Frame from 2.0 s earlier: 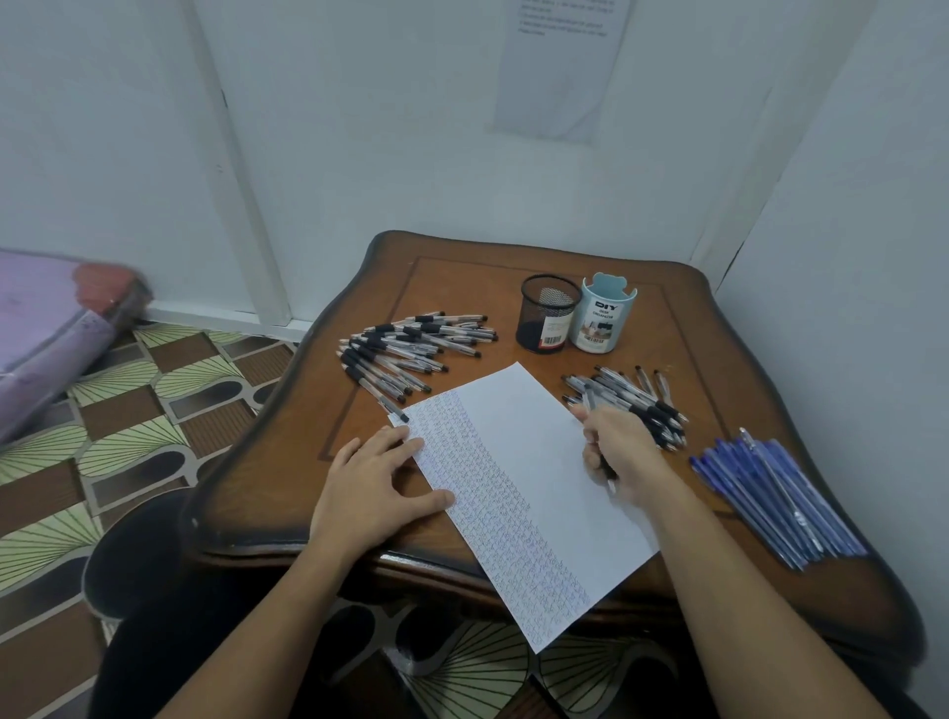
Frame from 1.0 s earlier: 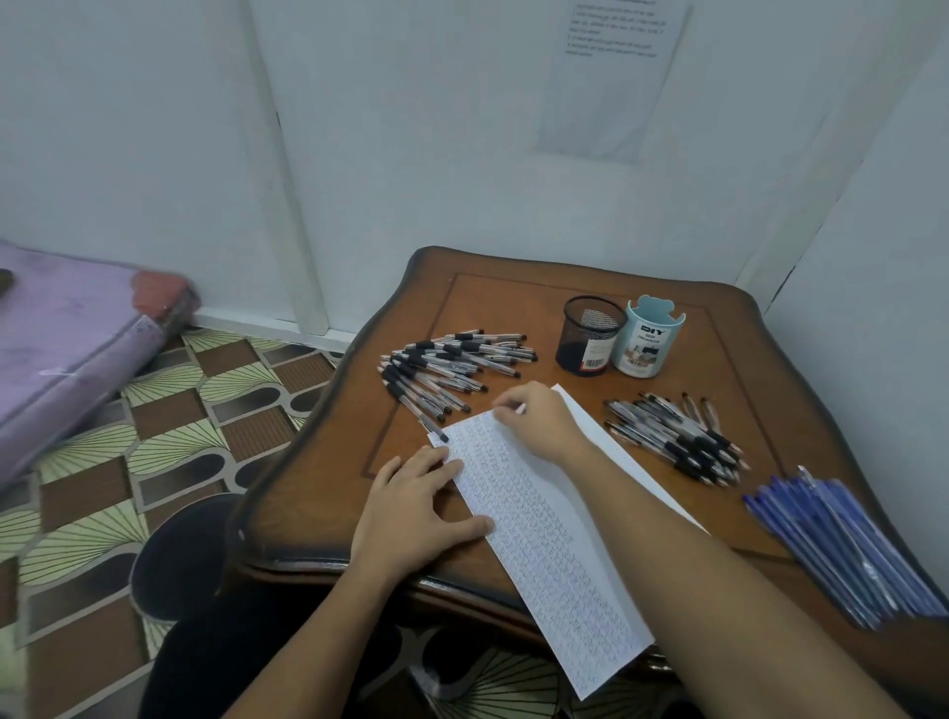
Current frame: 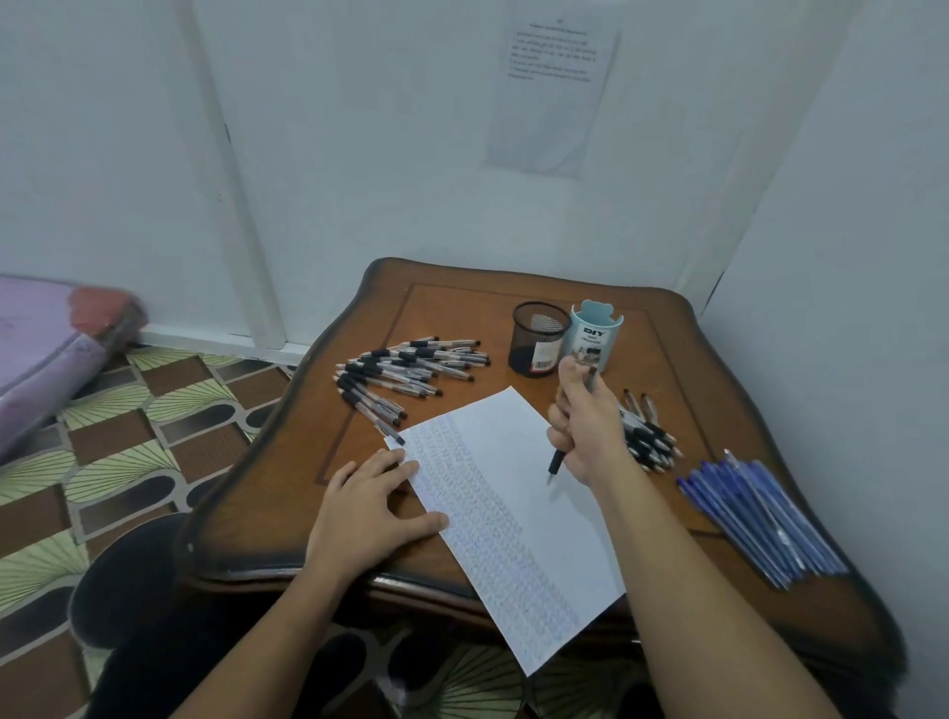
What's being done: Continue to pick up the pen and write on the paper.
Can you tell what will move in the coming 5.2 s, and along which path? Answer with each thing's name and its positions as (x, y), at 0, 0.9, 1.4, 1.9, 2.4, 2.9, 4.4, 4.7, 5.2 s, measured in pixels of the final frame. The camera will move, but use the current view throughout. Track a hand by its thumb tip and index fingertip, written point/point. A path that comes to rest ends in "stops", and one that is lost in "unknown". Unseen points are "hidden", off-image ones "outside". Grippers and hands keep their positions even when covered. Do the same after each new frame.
black-grip clear pen: (571, 426) (588, 455) (580, 469) (583, 499) stops
right hand: (562, 360)/(559, 372) (571, 396)/(567, 387) (560, 445)/(558, 467) (519, 491)/(536, 506) (525, 507)/(550, 527) (523, 502)/(553, 524) (529, 500)/(553, 523) stops

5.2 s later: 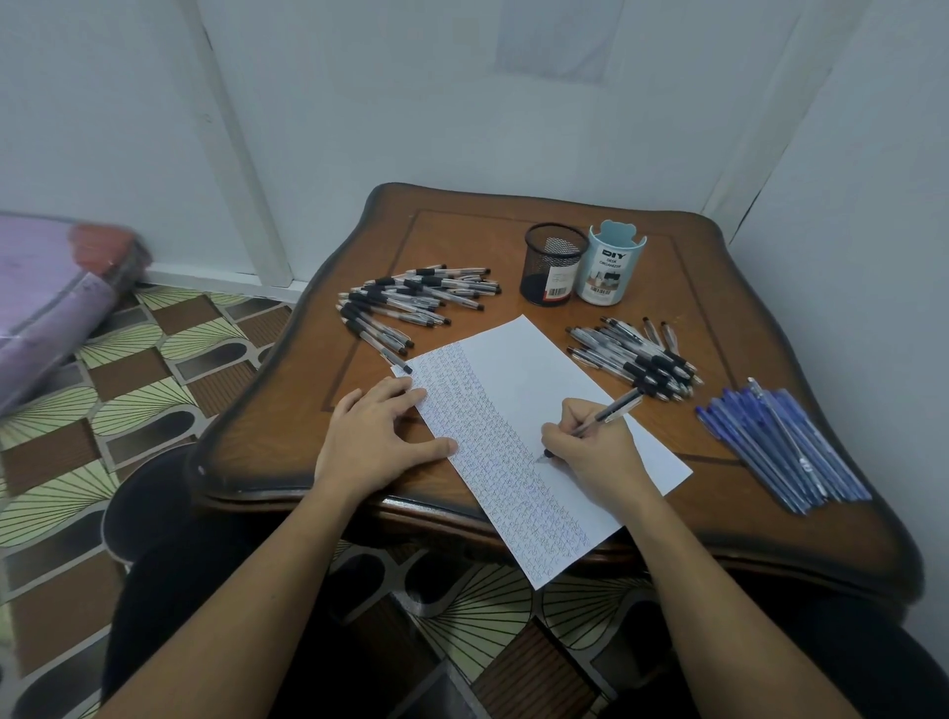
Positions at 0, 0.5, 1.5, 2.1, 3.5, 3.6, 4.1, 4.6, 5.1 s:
black-grip clear pen: (596, 422) (597, 422) (597, 410) (587, 397) hidden hidden hidden hidden hidden
black-grip clear pen: hidden hidden hidden hidden (387, 334) (387, 332) (480, 297) (587, 371) (592, 404)
left hand: (456, 441)/(426, 386) (455, 440)/(427, 385) (455, 440)/(428, 385) (460, 438)/(428, 385) (447, 418)/(420, 369) stops
right hand: (541, 428)/(565, 449) (546, 424)/(572, 444) (596, 368)/(567, 389) (579, 373)/(561, 370) (405, 329)/(404, 335) (404, 328)/(405, 334) (516, 283)/(511, 278) (569, 299)/(582, 317) (552, 379)/(552, 402)

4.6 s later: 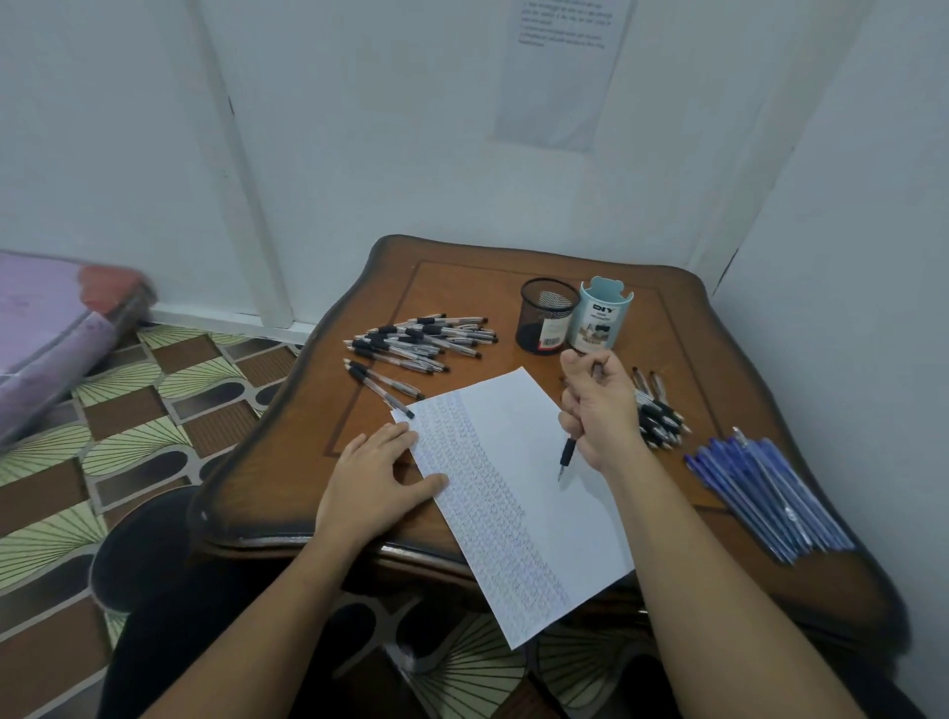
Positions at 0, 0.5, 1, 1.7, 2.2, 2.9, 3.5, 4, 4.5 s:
black-grip clear pen: (580, 421) (585, 453) (590, 477) (588, 469) (593, 474) (584, 483) stops
right hand: (561, 353)/(574, 370) (546, 429)/(547, 451) (533, 452)/(542, 493) (560, 456)/(549, 446) (542, 470)/(543, 468) (531, 485)/(553, 510) stops

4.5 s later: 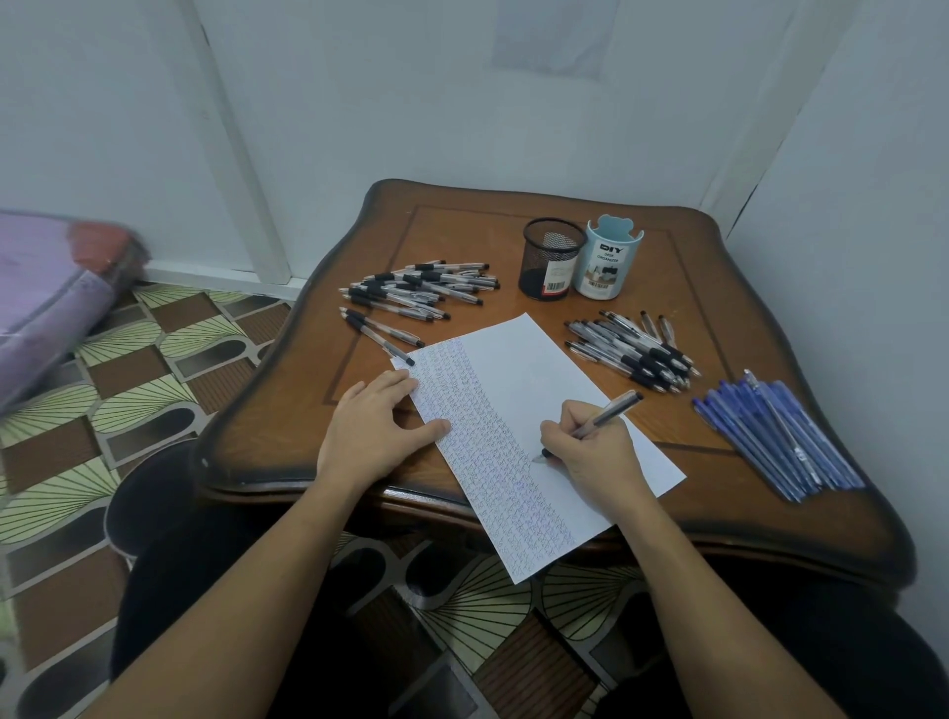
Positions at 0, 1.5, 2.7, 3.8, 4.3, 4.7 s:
black-grip clear pen: (590, 426) (589, 406) hidden hidden hidden hidden
black-grip clear pen: (387, 328) (387, 328) (387, 328) (582, 360) (595, 400) (604, 429)
right hand: (538, 425)/(559, 449) (587, 374)/(569, 383) (502, 338)/(496, 337) (570, 292)/(569, 304) (578, 378)/(574, 399) (533, 422)/(558, 442)

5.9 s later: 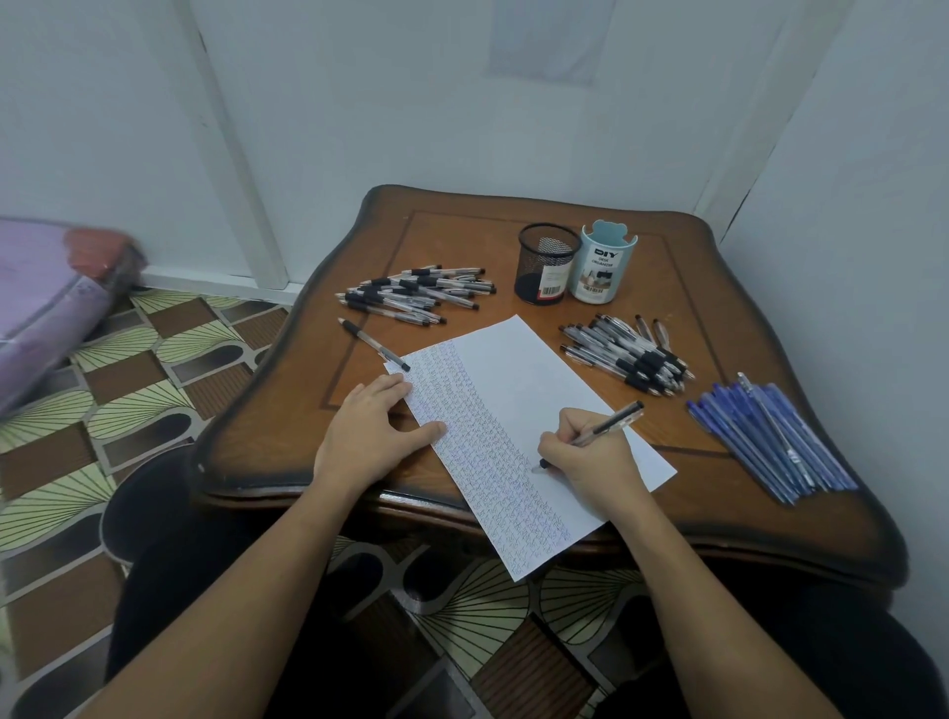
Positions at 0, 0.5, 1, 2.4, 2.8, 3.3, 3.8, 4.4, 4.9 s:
black-grip clear pen: (592, 434) (594, 433) (600, 430) (587, 410) (611, 370) (645, 336) hidden hidden hidden
black-grip clear pen: (374, 344) (374, 344) (374, 344) (374, 344) (374, 344) (374, 344) (374, 344) (487, 318) (589, 367)
right hand: (539, 439)/(564, 459) (542, 437)/(565, 459) (551, 427)/(569, 447) (591, 359)/(555, 364) (601, 363)/(587, 358) (633, 334)/(632, 335) (442, 340)/(440, 347) (495, 287)/(502, 287) (573, 311)/(563, 312)

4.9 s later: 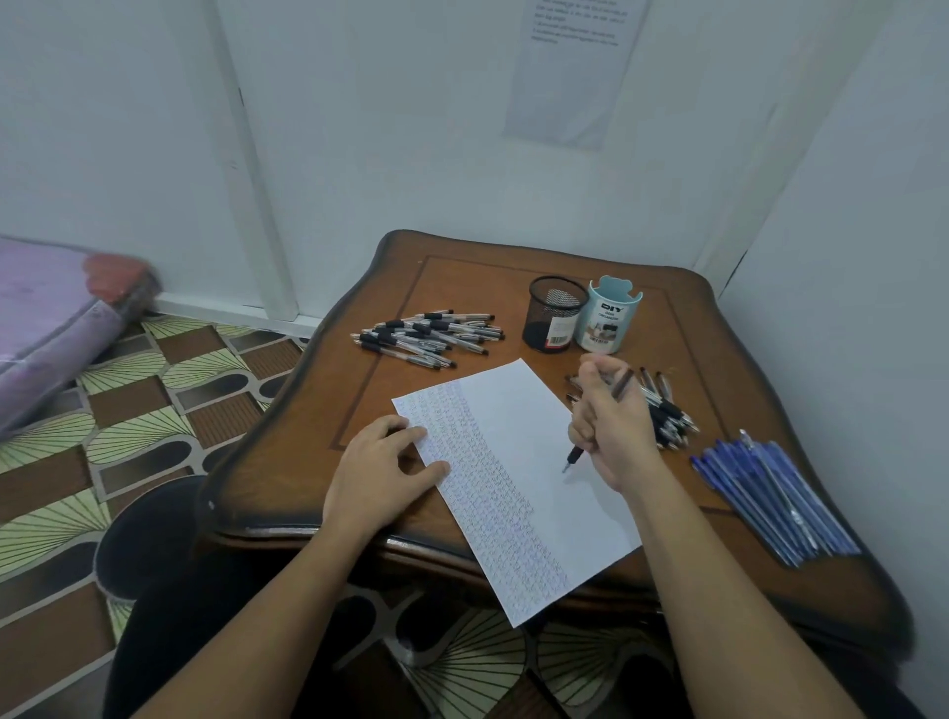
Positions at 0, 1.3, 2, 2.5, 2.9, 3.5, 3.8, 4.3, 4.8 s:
black-grip clear pen: (598, 421) (592, 483) (594, 482) (594, 483) (596, 483) (627, 470) (600, 462) (623, 407) (638, 395)
right hand: (584, 366)/(573, 366) (535, 487)/(557, 513) (539, 483)/(563, 510) (539, 485)/(563, 512) (541, 486)/(568, 511) (589, 433)/(583, 480) (604, 426)/(580, 448) (615, 400)/(610, 394) (638, 388)/(635, 376)

